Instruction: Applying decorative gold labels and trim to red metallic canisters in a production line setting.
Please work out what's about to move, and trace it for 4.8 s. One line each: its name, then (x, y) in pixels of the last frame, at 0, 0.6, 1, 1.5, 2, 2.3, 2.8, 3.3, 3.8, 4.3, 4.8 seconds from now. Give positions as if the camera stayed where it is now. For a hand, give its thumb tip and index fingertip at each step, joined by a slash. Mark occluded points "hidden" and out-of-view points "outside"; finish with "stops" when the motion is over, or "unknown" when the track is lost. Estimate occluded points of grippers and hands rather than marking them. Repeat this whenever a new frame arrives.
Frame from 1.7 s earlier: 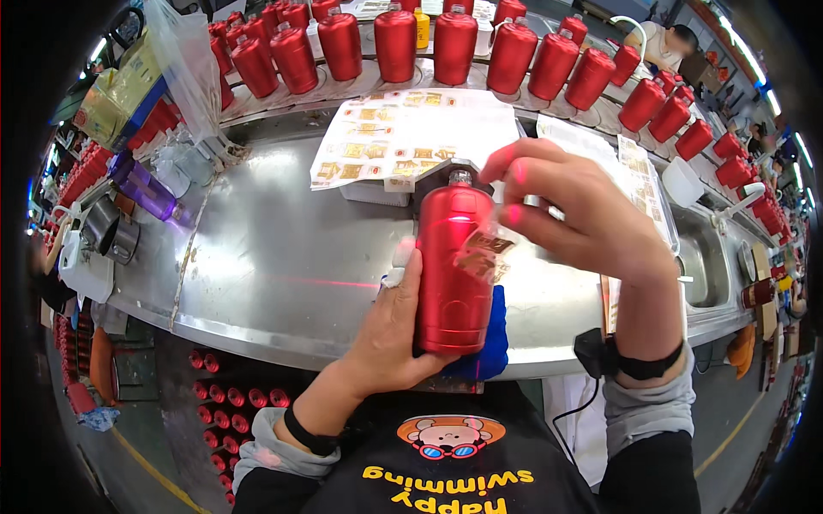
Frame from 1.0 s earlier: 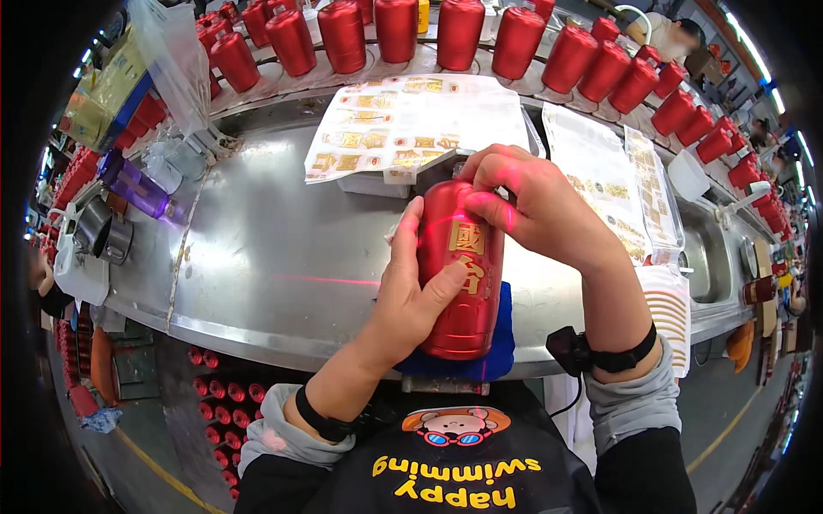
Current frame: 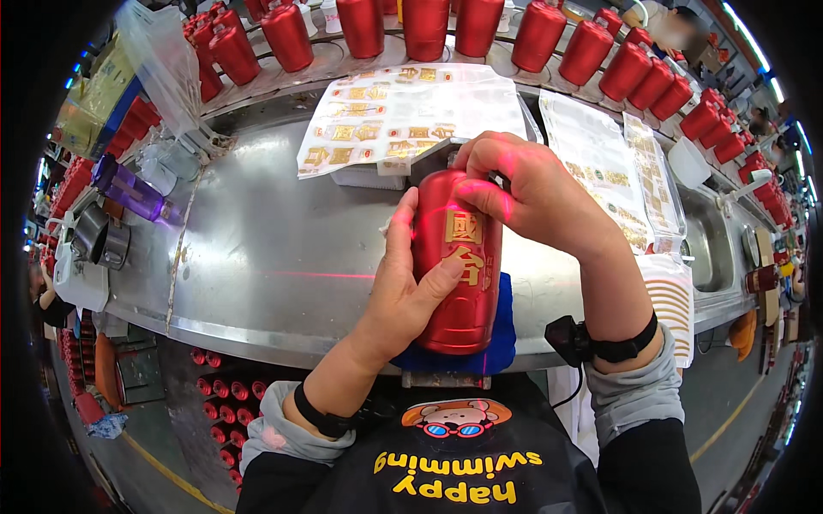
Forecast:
left hand: (458, 257)/(421, 195) (450, 254)/(421, 196) (443, 248)/(420, 194) (451, 259)/(417, 197) (454, 229)/(424, 184) (450, 229)/(424, 184) (450, 254)/(417, 191) (444, 255)/(411, 191) (448, 216)/(455, 165) (456, 180)/(452, 159) (458, 179)/(453, 155)
right hand: (464, 191)/(481, 181) (482, 171)/(486, 155) (490, 252)/(497, 195) (494, 249)/(499, 192) (473, 223)/(495, 180) (478, 218)/(494, 178) (485, 262)/(500, 193) (469, 273)/(502, 190) (468, 275)/(498, 197) stops

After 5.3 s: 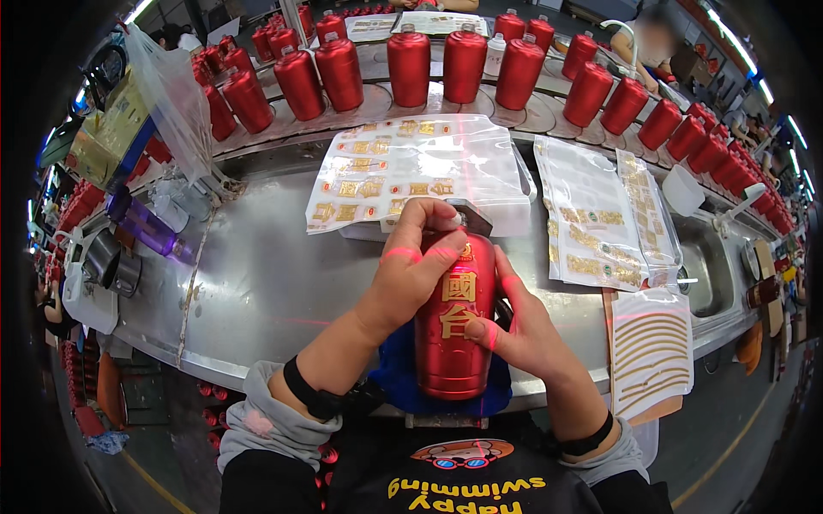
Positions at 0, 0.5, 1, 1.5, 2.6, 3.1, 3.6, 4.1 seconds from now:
gold band decal with green emblem: hidden hidden hidden hidden hidden (590, 195) (592, 186) (595, 165)
left hand: (449, 234)/(453, 215) (465, 279)/(475, 235) (463, 396)/(419, 301) (464, 389)/(414, 301) (463, 365)/(476, 303) (419, 387)/(427, 341) (412, 380)/(420, 331) (437, 381)/(441, 337)
right hand: (464, 329)/(495, 249) (467, 328)/(496, 250) (472, 260)/(470, 251) (512, 277)/(515, 273) (634, 246)/(616, 228) (603, 171)/(607, 152) (607, 168)/(607, 151) (605, 141)/(610, 139)

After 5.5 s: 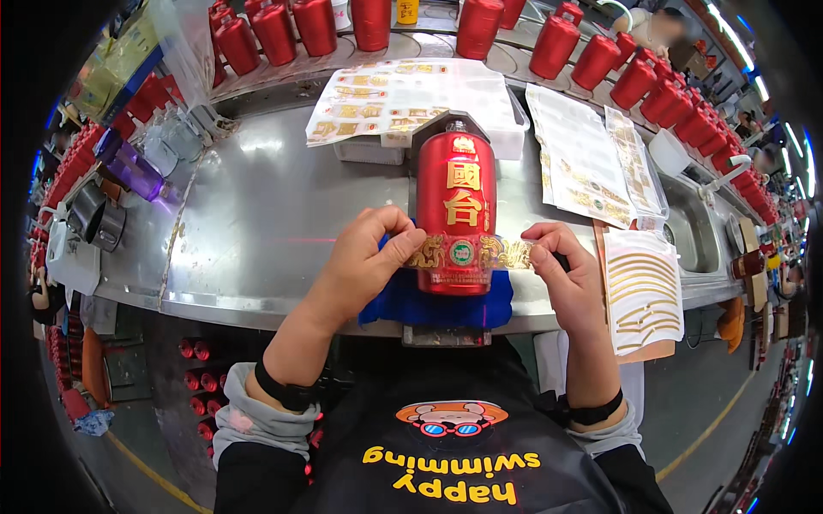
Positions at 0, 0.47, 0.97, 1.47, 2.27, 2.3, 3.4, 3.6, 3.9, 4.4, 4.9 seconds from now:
green scraper with black grip: hidden hidden hidden (508, 250) (525, 271) (532, 271) (531, 275) (518, 266) (515, 278) (511, 271) (511, 270)
left hand: (420, 236)/(407, 246) (423, 237)/(407, 243) (430, 254)/(405, 202) (446, 263)/(410, 201) (443, 301)/(414, 201) (446, 301)/(417, 201) (453, 262)/(408, 195) (445, 257)/(409, 194) (445, 302)/(409, 206) (433, 242)/(412, 198) (451, 298)/(427, 229)
right hand: (531, 251)/(534, 258) (526, 252)/(529, 259) (505, 245)/(507, 202) (478, 267)/(499, 201) (506, 279)/(509, 254) (521, 267)/(521, 247) (514, 280)/(520, 247) (503, 279)/(516, 252) (499, 287)/(506, 269) (507, 261)/(514, 248) (510, 259)/(516, 246)

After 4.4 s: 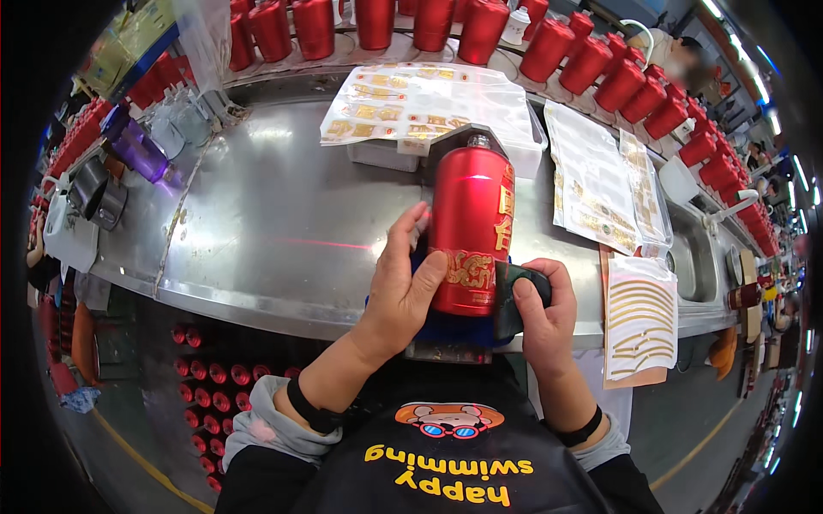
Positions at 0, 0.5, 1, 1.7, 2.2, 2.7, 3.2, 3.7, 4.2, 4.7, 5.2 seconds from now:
green scraper with black grip: (518, 293) (519, 292) (524, 267) (532, 225) (541, 229) (533, 255) (543, 251) (497, 273) (497, 264) (544, 236) (492, 261)
left hand: (446, 260)/(427, 210) (456, 315)/(441, 245) (467, 313)/(427, 222) (457, 324)/(417, 227) (477, 284)/(477, 245) (459, 280)/(465, 262) (461, 311)/(467, 267) (455, 309)/(444, 225) (457, 309)/(424, 210) (462, 314)/(429, 213) (464, 311)/(427, 213)
right hand: (515, 283)/(523, 270) (518, 281)/(525, 268) (532, 282)/(526, 250) (513, 224)/(514, 203) (523, 240)/(512, 217) (512, 275)/(497, 252) (529, 270)/(519, 258) (510, 260)/(512, 240) (500, 302)/(508, 283) (511, 263)/(519, 243) (496, 236)/(506, 219)

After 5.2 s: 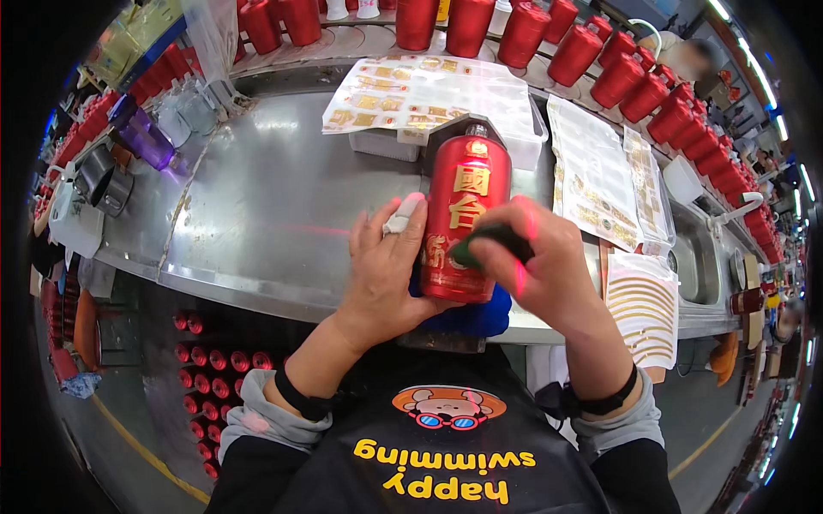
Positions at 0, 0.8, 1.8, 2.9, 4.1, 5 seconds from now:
green scraper with black grip: (486, 247) (511, 253) (523, 270) (502, 279) (500, 286) (506, 287)
left hand: (459, 299)/(423, 199) (462, 297)/(423, 203) (439, 259)/(414, 204) (440, 261)/(418, 207) (428, 245)/(424, 199) (428, 273)/(423, 204)
right hand: (491, 222)/(501, 205) (482, 283)/(482, 265) (528, 250)/(529, 244) (509, 266)/(513, 255) (501, 274)/(509, 266) (505, 278)/(513, 266)

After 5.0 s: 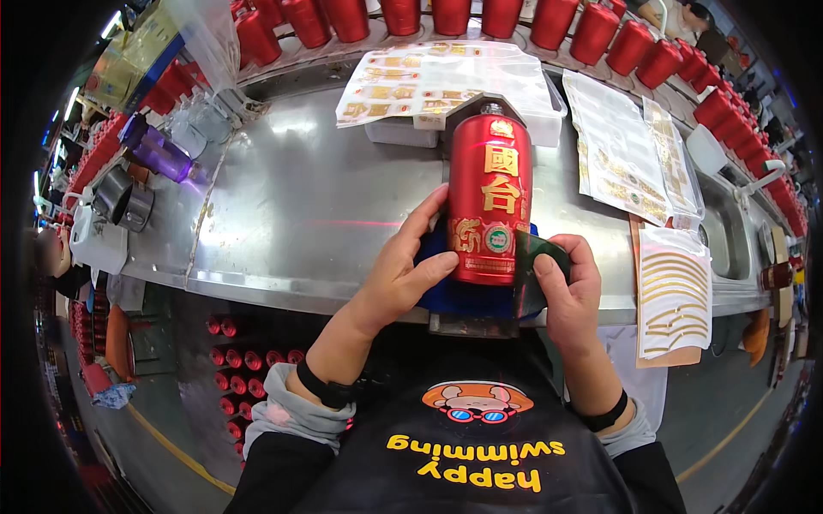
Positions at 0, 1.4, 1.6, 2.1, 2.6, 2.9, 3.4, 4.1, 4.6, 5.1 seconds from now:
left hand: (456, 258)/(446, 190) (452, 265)/(437, 226) (457, 264)/(445, 230) (454, 259)/(443, 252) (464, 257)/(444, 253) (470, 254)/(444, 244) (459, 250)/(441, 243) (472, 252)/(443, 237) (464, 256)/(438, 231) (467, 301)/(503, 280)

